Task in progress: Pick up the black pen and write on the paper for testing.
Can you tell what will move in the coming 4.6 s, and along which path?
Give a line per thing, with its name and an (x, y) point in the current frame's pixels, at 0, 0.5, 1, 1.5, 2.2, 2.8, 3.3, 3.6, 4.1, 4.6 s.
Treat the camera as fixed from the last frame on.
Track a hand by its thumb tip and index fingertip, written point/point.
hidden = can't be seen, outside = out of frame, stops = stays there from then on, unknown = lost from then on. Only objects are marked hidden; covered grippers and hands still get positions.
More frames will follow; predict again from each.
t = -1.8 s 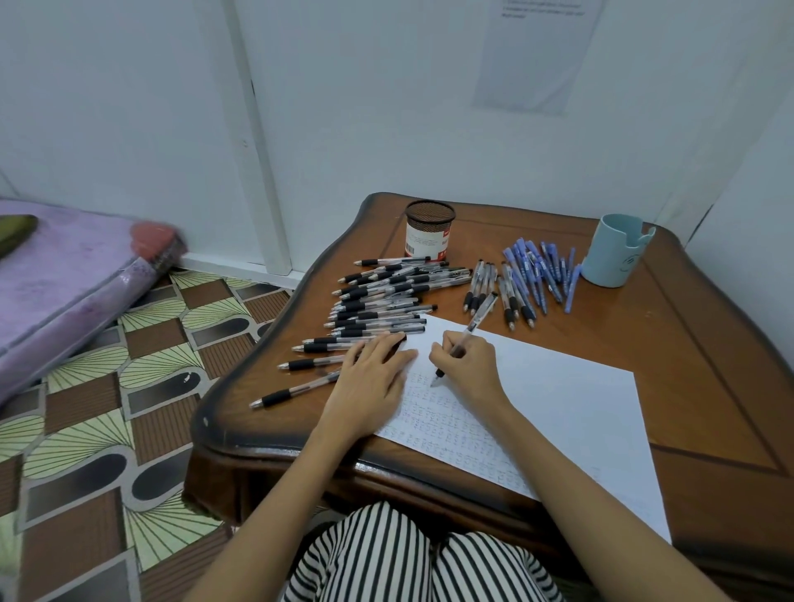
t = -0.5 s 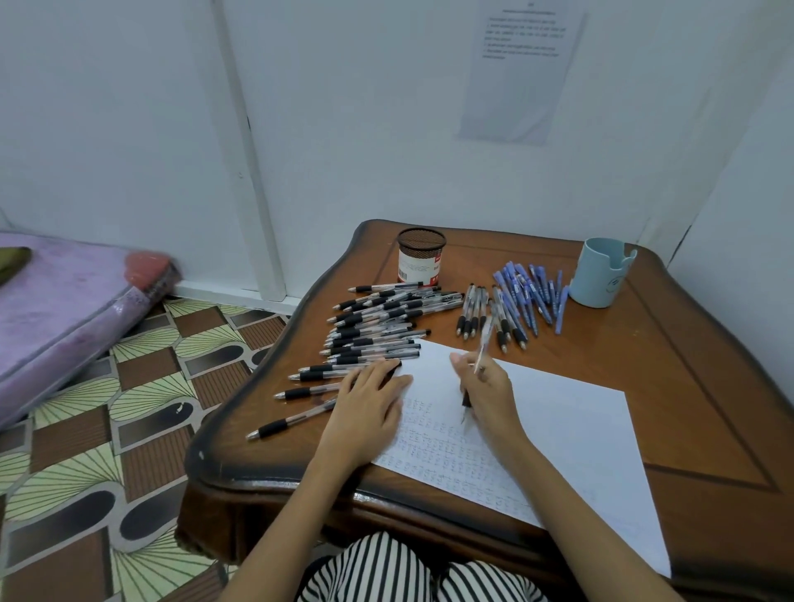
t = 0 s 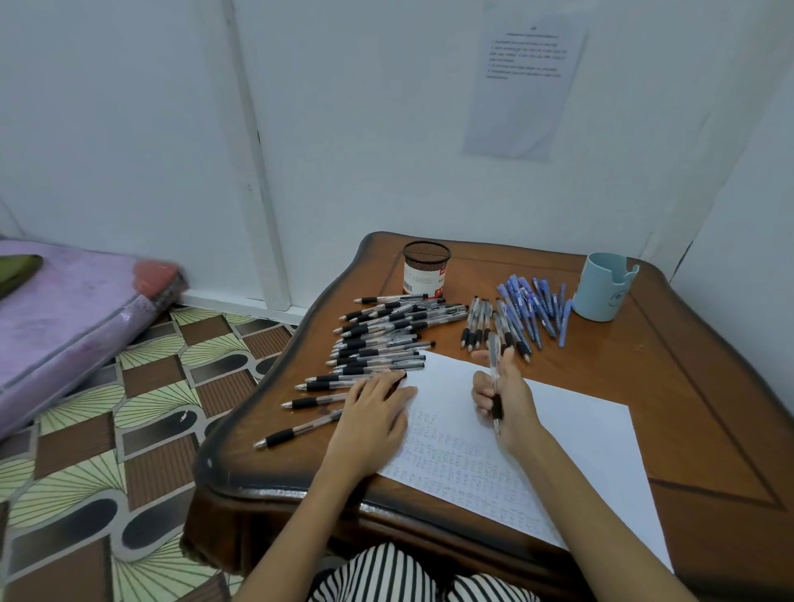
black grip pen: (495, 382) (490, 343) hidden hidden hidden hidden hidden hidden hidden hidden
black grip pen: hidden (434, 320) (434, 322) (441, 329) (515, 399) (496, 377) (464, 375) (470, 376) (474, 376) (477, 377)
right hand: (504, 346)/(470, 357) (491, 322)/(470, 325) (439, 337)/(434, 319) (465, 307)/(461, 309) (537, 346)/(529, 360) (463, 363)/(474, 368) (419, 376)/(439, 409) (431, 376)/(446, 406) (436, 374)/(447, 405) (442, 372)/(447, 400)

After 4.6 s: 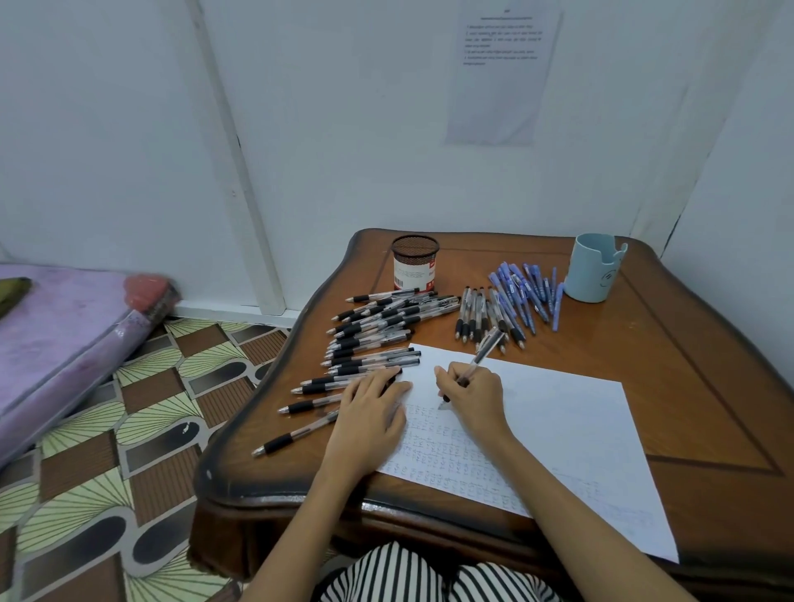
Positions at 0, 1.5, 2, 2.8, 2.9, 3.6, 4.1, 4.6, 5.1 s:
black grip pen: (471, 367) (484, 315) hidden hidden hidden hidden hidden hidden hidden
black grip pen: hidden hidden (407, 316) (476, 356) (479, 355) (478, 385) (473, 406) (471, 405) (503, 360)
right hand: (436, 366)/(444, 393) (471, 297)/(478, 283) (421, 337)/(417, 323) (478, 329)/(478, 334) (482, 327)/(482, 333) (445, 419)/(479, 337) (455, 422)/(474, 344) (446, 411)/(470, 350) (481, 332)/(478, 353)

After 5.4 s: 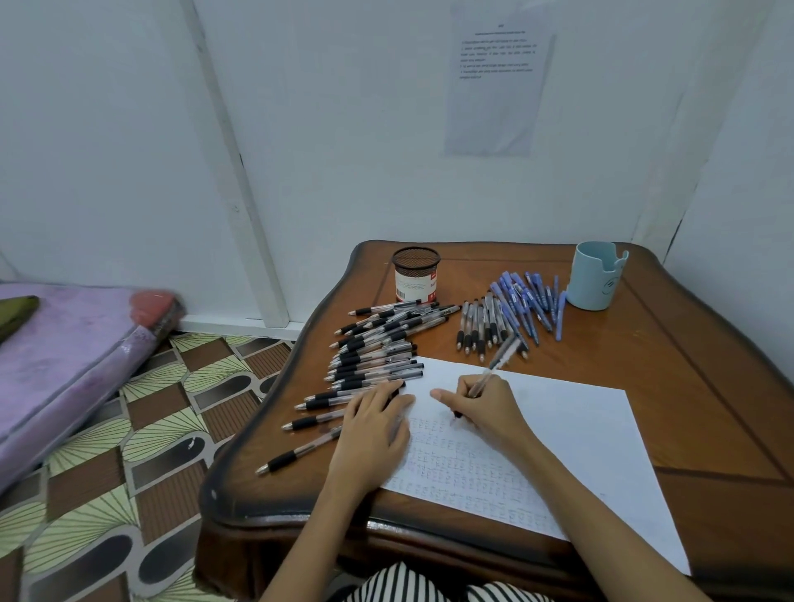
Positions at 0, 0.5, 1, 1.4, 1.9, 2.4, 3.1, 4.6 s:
black grip pen: (485, 377) (478, 381) (479, 377) (481, 379) (472, 382) (495, 378) (510, 335) hidden
right hand: (430, 389)/(455, 413) (441, 397)/(459, 416) (443, 392)/(463, 412) (442, 388)/(465, 410) (461, 360)/(472, 400) (501, 344)/(470, 367) (494, 330)/(502, 338) (531, 356)/(525, 358)

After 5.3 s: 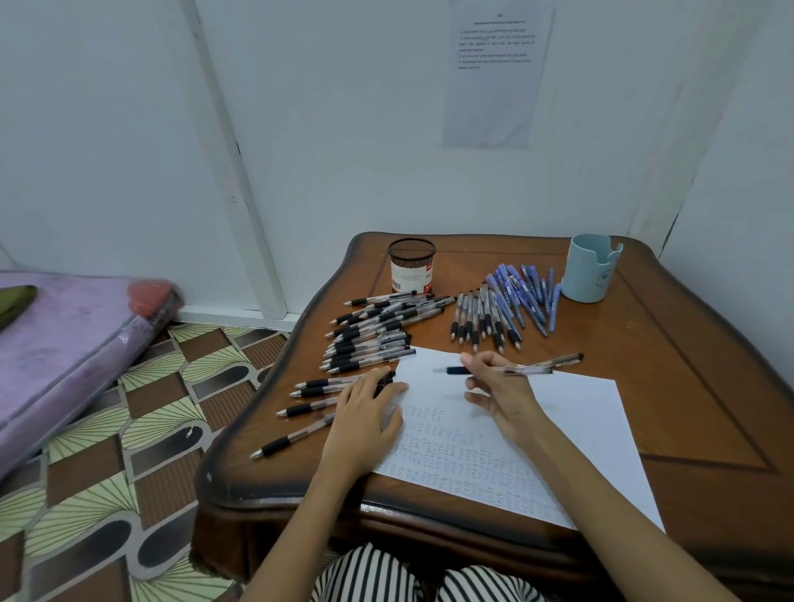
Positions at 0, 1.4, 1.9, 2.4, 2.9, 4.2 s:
black grip pen: (496, 370) (465, 367) (470, 365) (472, 365) (488, 363) (535, 357)
right hand: (463, 353)/(468, 367) (433, 379)/(443, 404) (434, 375)/(446, 400) (464, 345)/(465, 395) (467, 349)/(460, 363) (524, 326)/(519, 330)

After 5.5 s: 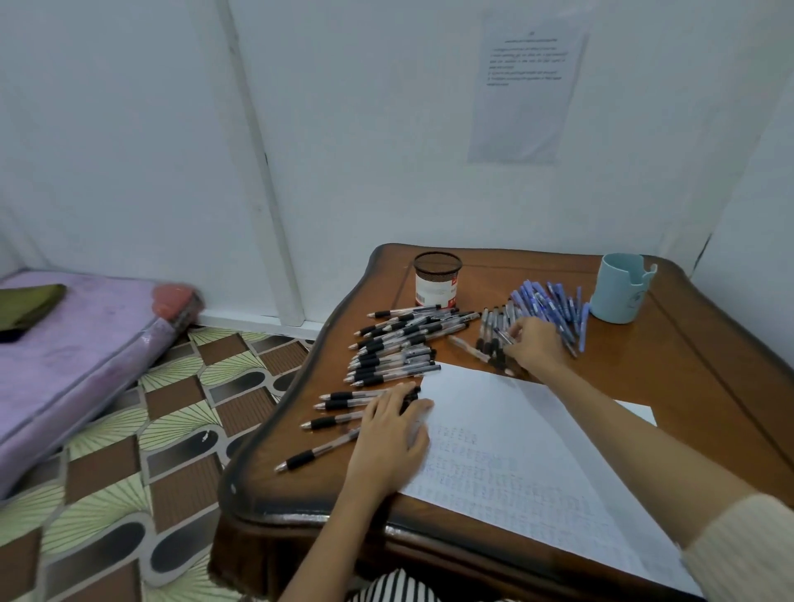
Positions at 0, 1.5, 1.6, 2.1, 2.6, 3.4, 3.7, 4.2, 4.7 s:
black grip pen: hidden (442, 335) (432, 335) (442, 329) (507, 387) (527, 390) (505, 395) (522, 387) (516, 389)
left hand: (426, 416)/(436, 390) (425, 415)/(434, 390) (425, 415)/(434, 389) (422, 415)/(431, 390) (424, 418)/(432, 393) (436, 432)/(432, 412) (442, 436)/(436, 402) stops
right hand: (506, 345)/(508, 338) (470, 333)/(456, 312) (458, 343)/(442, 318) (454, 331)/(452, 321) (518, 351)/(522, 327) (541, 361)/(505, 375) (478, 383)/(475, 398) (472, 397)/(492, 425) (476, 402)/(496, 427)

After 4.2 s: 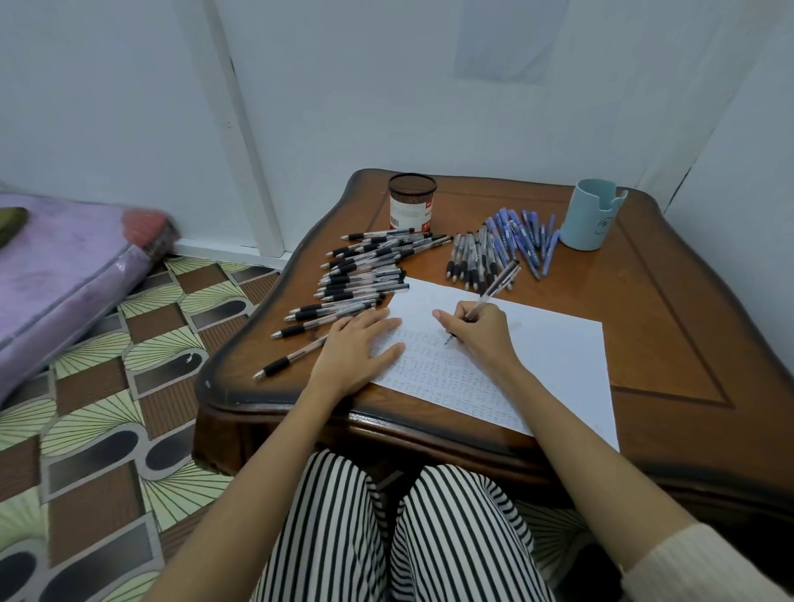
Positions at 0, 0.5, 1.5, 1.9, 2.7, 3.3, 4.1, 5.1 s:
black grip pen: (481, 300) (476, 303) (480, 301) (482, 301) (492, 296) (488, 312) (473, 304) (509, 273)
right hand: (434, 310)/(451, 334) (438, 315)/(454, 336) (444, 311)/(459, 331) (444, 309)/(460, 329) (503, 274)/(469, 306) (485, 279)/(452, 302) (462, 284)/(459, 298) (397, 293)/(398, 280)

